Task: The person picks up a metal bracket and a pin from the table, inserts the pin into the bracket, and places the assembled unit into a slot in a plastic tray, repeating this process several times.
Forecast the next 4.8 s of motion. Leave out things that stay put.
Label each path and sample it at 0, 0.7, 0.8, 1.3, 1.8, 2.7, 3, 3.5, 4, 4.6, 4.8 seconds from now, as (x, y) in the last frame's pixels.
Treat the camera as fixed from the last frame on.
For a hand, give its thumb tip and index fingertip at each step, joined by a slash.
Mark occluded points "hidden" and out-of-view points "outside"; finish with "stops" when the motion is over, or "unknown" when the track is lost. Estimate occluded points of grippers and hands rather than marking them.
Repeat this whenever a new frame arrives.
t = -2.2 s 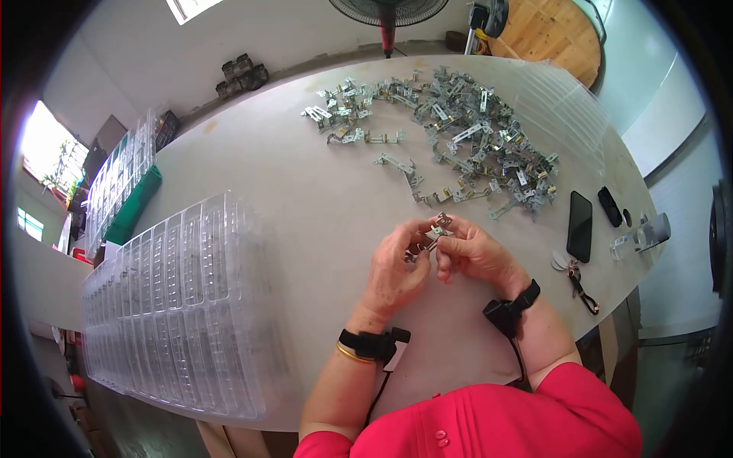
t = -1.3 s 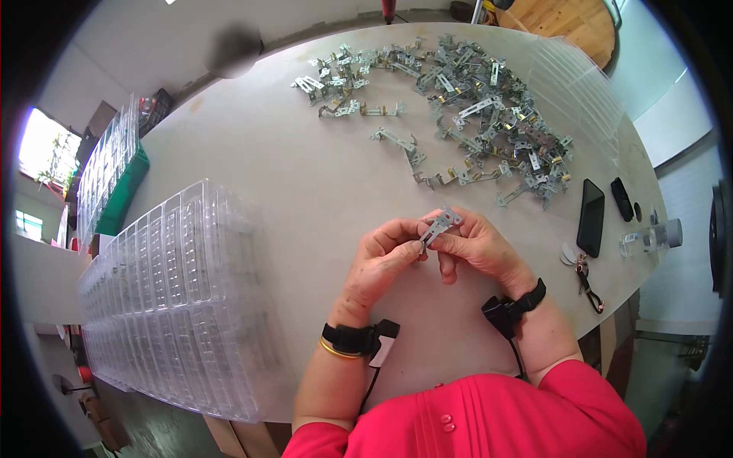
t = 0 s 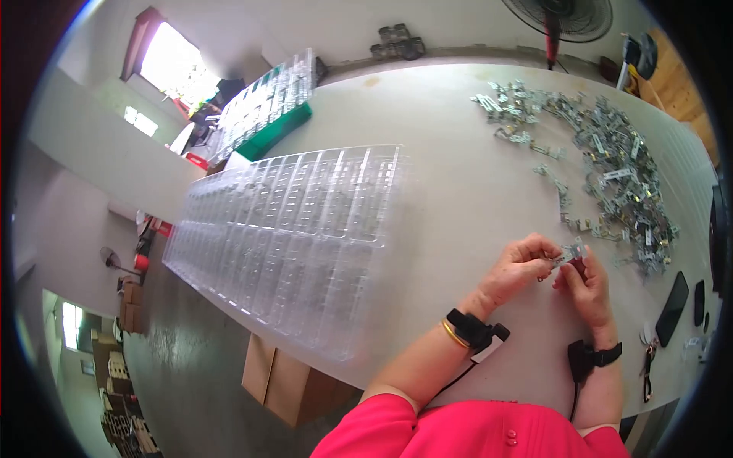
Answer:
bent metal bracket: (565, 256) (546, 250) (546, 252) (558, 306) (284, 217) (263, 194) (265, 191) hidden hidden hidden hidden
thin metal pin: (561, 264) (561, 259) (562, 262) (561, 257) (571, 246) (569, 248) (569, 248) (573, 244) (580, 242) (592, 235) (590, 237)
left hand: (549, 263)/(555, 254) (538, 256)/(535, 249) (541, 259)/(535, 252) (544, 315)/(544, 303) (282, 227)/(279, 217) (263, 194)/(259, 191) (269, 194)/(263, 191) (271, 180)/(266, 179) (596, 180)/(581, 161) (562, 177)/(569, 165) (549, 178)/(560, 169)
right hand: (565, 265)/(567, 265) (571, 266)/(571, 262) (569, 266)/(571, 263) (572, 261)/(574, 264) (579, 251)/(580, 258) (578, 254)/(579, 259) (578, 254)/(579, 259) (581, 253)/(579, 258) (586, 252)/(583, 256) (596, 248)/(590, 252) (593, 248)/(589, 252)

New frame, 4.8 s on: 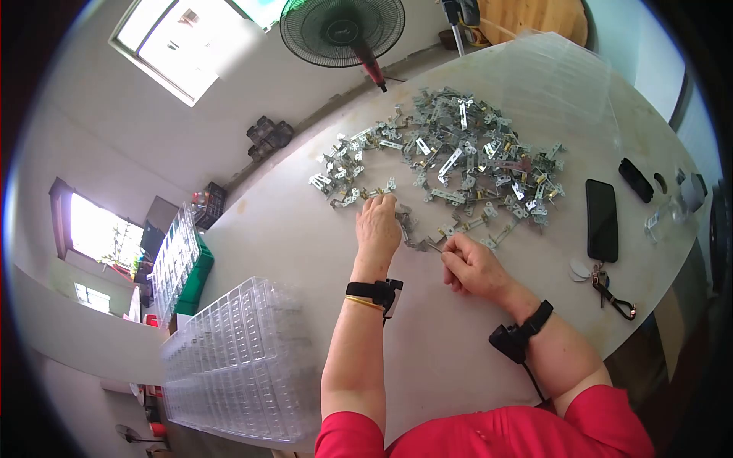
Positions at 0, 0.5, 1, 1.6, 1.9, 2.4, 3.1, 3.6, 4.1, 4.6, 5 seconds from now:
bent metal bracket: (400, 211) (402, 220) (411, 277) (395, 281) (389, 275) (392, 276) (404, 276) (412, 278) (391, 281) (392, 280) (409, 279)
thin metal pin: (436, 248) (436, 243) (438, 246) (402, 247) (388, 260) (394, 264) (396, 266) (399, 269) (399, 263) (400, 267) (402, 268)
left hand: (386, 217)/(392, 202) (392, 225)/(394, 222) (406, 278)/(412, 270) (380, 274)/(390, 277) (372, 272)/(382, 274) (374, 271)/(385, 275) (389, 275)/(396, 280) (401, 278)/(404, 282) (374, 276)/(385, 279) (375, 277)/(384, 281) (391, 281)/(395, 287)
right hand: (445, 256)/(446, 260) (446, 251)/(447, 257) (445, 250)/(444, 254) (412, 251)/(412, 257) (397, 260)/(398, 269) (402, 265)/(402, 273) (407, 263)/(406, 260) (408, 270)/(413, 274) (408, 262)/(412, 269) (408, 269)/(415, 275) (414, 267)/(411, 272)

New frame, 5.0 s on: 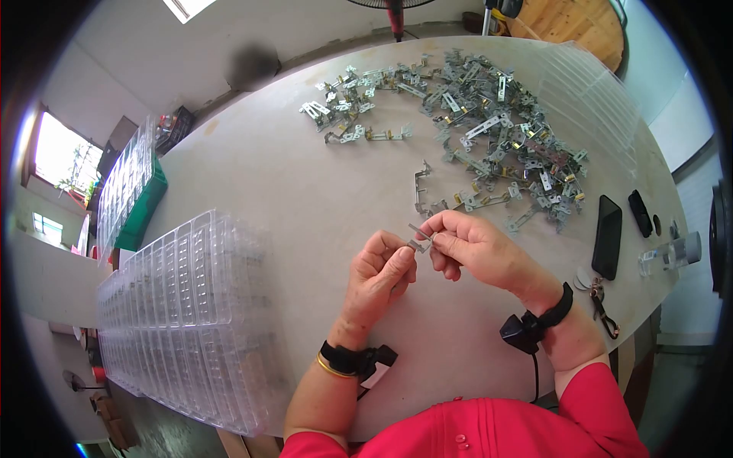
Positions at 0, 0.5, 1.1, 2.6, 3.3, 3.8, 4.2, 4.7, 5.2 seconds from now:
bent metal bracket: (413, 246) (432, 263) (402, 265) (401, 243) (406, 242) (409, 248) (415, 253) (396, 247) (406, 248)
thin metal pin: (419, 231) (429, 229) (421, 250) (416, 240) (420, 238) (414, 239) (428, 210) (419, 240) (427, 243)
left hand: (403, 246)/(404, 254) (423, 259)/(420, 266) (390, 241)/(413, 255) (390, 241)/(406, 247) (399, 244)/(406, 252) (412, 251)/(412, 255) (414, 253)/(417, 258) (388, 242)/(400, 249) (397, 248)/(405, 255)
right hand: (436, 233)/(427, 239) (433, 239)/(435, 244) (434, 259)/(436, 254) (427, 248)/(429, 253) (430, 250)/(428, 235) (425, 249)/(423, 248) (432, 223)/(433, 226) (429, 250)/(431, 256) (436, 248)/(439, 255)

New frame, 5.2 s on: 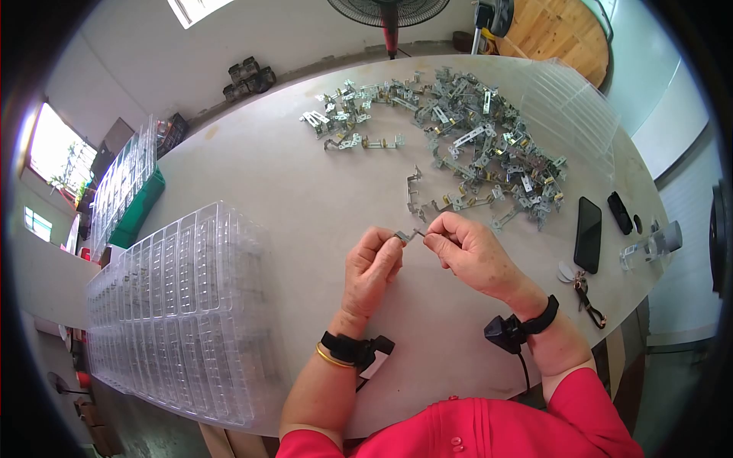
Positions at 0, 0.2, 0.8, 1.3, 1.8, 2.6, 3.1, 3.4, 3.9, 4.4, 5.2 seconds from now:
bent metal bracket: (401, 239) (409, 244) (419, 257) (415, 259) (433, 248) (419, 238) (408, 238) (387, 226) (373, 229) (385, 248) (146, 347)
thin metal pin: (420, 234) (420, 233) (426, 227) (427, 236) (442, 225) (428, 234) (432, 244) (429, 259) (431, 259) stops
left hand: (393, 239)/(400, 246) (405, 245)/(406, 252) (428, 261)/(418, 260) (426, 259)/(414, 253) (423, 260)/(427, 263) (421, 253)/(412, 239) (414, 247)/(404, 236) (390, 232)/(382, 230) (382, 239)/(367, 241) (379, 264)/(368, 263) (143, 354)/(142, 360)
right hand: (429, 237)/(431, 245) (433, 237)/(432, 240) (430, 233)/(427, 239) (433, 238)/(431, 244) (449, 226)/(445, 230) (439, 244)/(442, 241) (443, 255)/(446, 257) (438, 264)/(441, 270) stops

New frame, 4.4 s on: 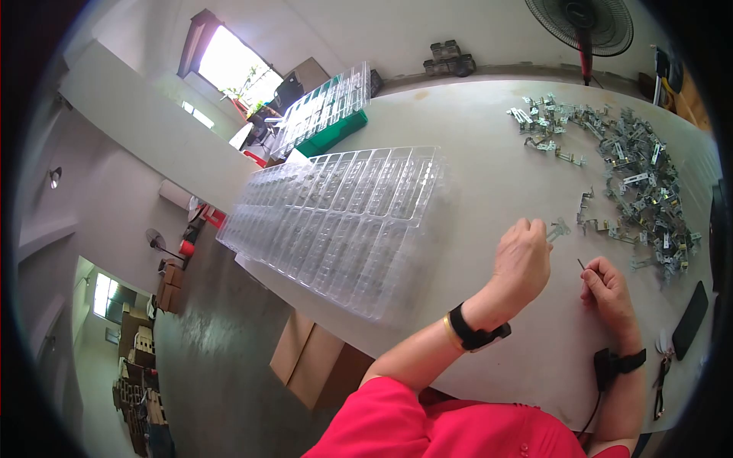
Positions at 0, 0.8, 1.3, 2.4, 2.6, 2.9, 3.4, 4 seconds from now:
bent metal bracket: (553, 234) (308, 229) (312, 233) hidden hidden hidden hidden hidden
bent metal bracket: (582, 210) (582, 210) (582, 210) (582, 210) (582, 210) (584, 202) (570, 203) (578, 252)
thin metal pin: (581, 264) (581, 265) (582, 265) (596, 253) (600, 251) stops
left hand: (544, 244)/(536, 240) (303, 233)/(297, 237) (306, 235)/(300, 238) (592, 255)/(584, 254) (589, 245)/(584, 242) (586, 209)/(574, 205) (574, 210)/(560, 214) (581, 254)/(574, 259)

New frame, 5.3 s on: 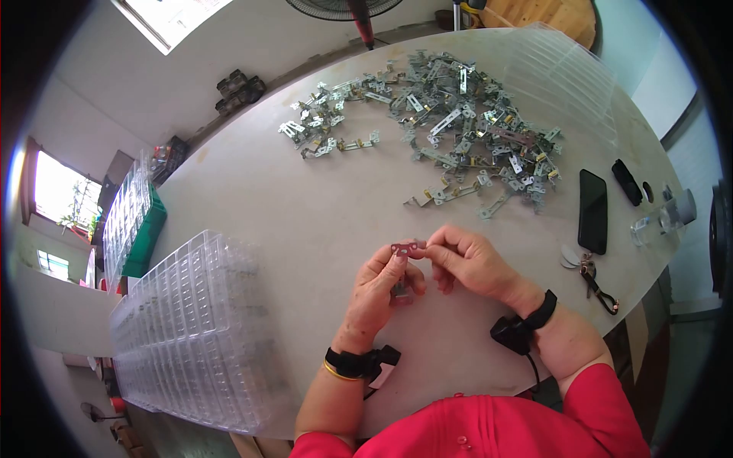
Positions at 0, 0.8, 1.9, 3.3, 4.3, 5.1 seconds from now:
bent metal bracket: (404, 266) (400, 265) (408, 268) (408, 268) (383, 260) (380, 253)
thin metal pin: (420, 251) (420, 263) (424, 266) (424, 266) (404, 252) (398, 227)
left hand: (400, 252)/(418, 247) (400, 250)/(417, 246) (409, 254)/(426, 251) (410, 254)/(426, 251) (377, 245)/(399, 236) (369, 241)/(389, 231)
right hand: (433, 246)/(429, 253) (522, 211)/(526, 204) (586, 214)/(609, 193) (585, 212)/(610, 189) (434, 216)/(441, 179) (396, 240)/(383, 224)

